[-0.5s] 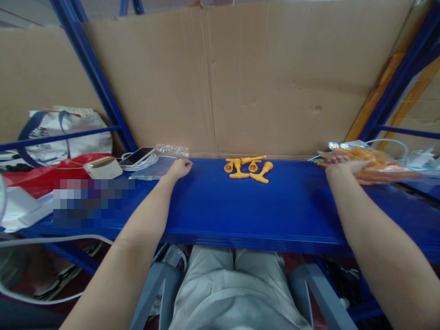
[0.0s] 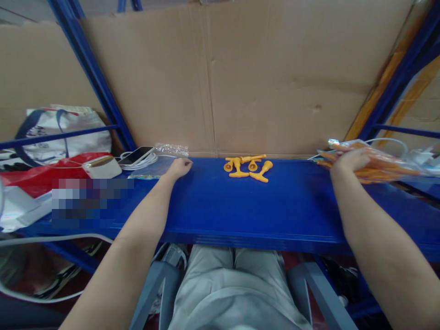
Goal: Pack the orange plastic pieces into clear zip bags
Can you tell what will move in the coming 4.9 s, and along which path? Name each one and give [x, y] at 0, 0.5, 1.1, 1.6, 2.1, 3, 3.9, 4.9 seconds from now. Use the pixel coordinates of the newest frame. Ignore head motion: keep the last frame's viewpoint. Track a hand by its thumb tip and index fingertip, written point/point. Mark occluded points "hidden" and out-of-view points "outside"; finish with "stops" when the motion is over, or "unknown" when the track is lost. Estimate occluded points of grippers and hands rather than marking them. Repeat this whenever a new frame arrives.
clear zip bag with colorful strip: hidden hidden [240, 152] [234, 154] [251, 155] [234, 150] [239, 161] [236, 156]
bunch of orange plastic pieces: hidden hidden [238, 153] [231, 154] [249, 157] [233, 151] [239, 162] [236, 158]
left hand: [190, 163]/[192, 164] [194, 162]/[198, 161] [224, 172]/[229, 152] [216, 163]/[216, 161] [237, 167]/[237, 165] [211, 155]/[221, 149] [221, 165]/[223, 164] [218, 159]/[223, 157]

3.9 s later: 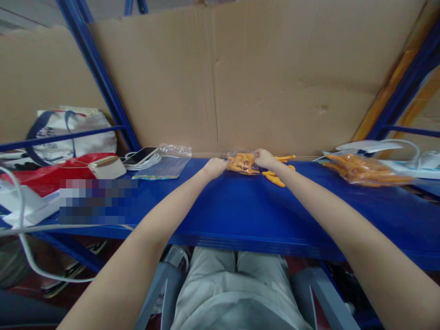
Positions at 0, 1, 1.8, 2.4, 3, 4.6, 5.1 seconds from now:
clear zip bag with colorful strip: [242, 162] [239, 156] [244, 155] [245, 156] [246, 151] [248, 136] [234, 117]
left hand: [224, 166]/[226, 165] [221, 159]/[226, 158] [235, 158]/[234, 156] [235, 156]/[233, 159] [233, 150]/[235, 153] [235, 141]/[231, 140] [209, 110]/[217, 115]

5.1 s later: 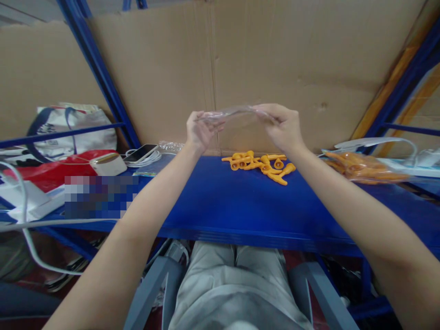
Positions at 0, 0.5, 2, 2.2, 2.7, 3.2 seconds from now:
clear zip bag with colorful strip: [234, 115] [227, 146] [250, 153] [246, 157] [245, 156] [241, 165]
left hand: [209, 108]/[217, 112] [210, 147]/[207, 139] [227, 148]/[223, 161] [232, 150]/[226, 162] [223, 147]/[220, 157] [217, 145]/[215, 153]
right hand: [255, 116]/[249, 113] [251, 163]/[242, 158] [271, 144]/[266, 152] [265, 146]/[262, 154] [264, 146]/[260, 153] [258, 149]/[256, 156]

